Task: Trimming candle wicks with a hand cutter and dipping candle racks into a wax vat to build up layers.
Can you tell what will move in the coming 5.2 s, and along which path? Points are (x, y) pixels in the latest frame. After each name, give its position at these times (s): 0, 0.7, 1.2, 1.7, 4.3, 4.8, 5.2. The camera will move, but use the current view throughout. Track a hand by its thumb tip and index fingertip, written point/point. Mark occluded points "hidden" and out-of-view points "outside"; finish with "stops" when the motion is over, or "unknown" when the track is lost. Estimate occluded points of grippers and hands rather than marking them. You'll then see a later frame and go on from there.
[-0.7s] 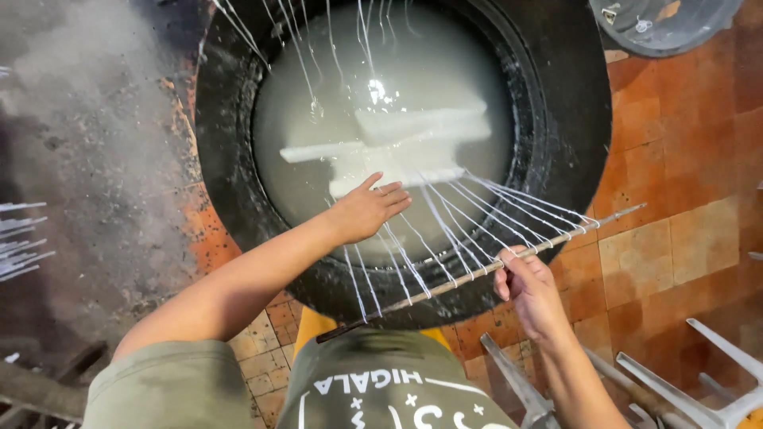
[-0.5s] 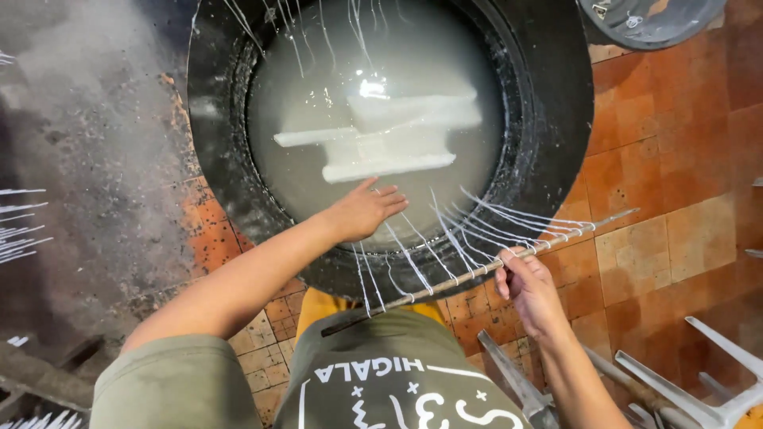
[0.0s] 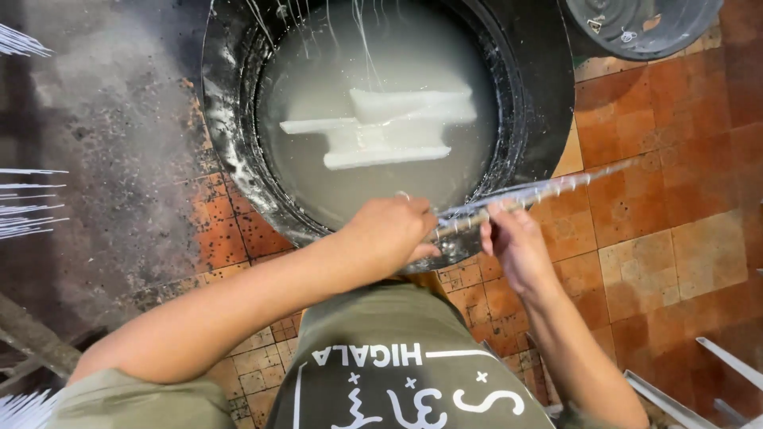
wooden stick rack with hanging candle wicks: (471, 220) (420, 19) outside outside (293, 53) (290, 59) (298, 57)
left hand: (432, 253)/(421, 233) (385, 46)/(368, 29) outside (372, 6)/outside (312, 91)/(304, 88) unknown
right hand: (493, 207)/(486, 215) (509, 53)/(470, 68) (448, 135)/(436, 135) (426, 148)/(417, 150) (438, 71)/(435, 57) (439, 72)/(435, 58) (437, 70)/(435, 50)

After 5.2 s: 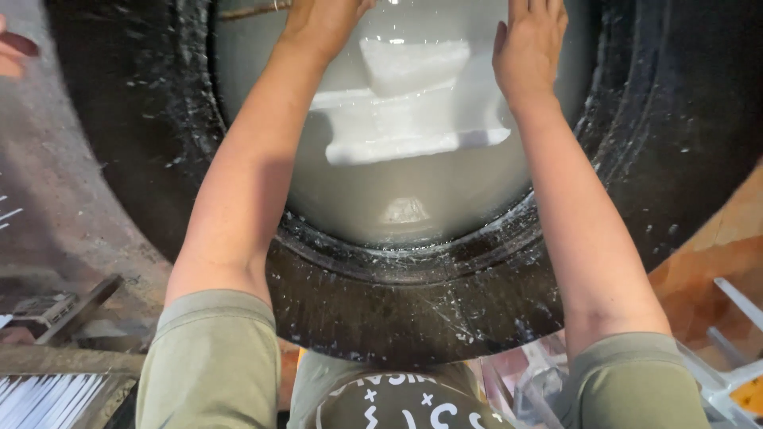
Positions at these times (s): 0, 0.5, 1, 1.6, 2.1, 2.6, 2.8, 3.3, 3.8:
wooden stick rack with hanging candle wicks: (265, 8) outside outside (446, 423) (458, 408) (434, 331) (423, 303) (411, 273) (411, 279)
right hand: (507, 29)/outside (662, 7)/outside unknown

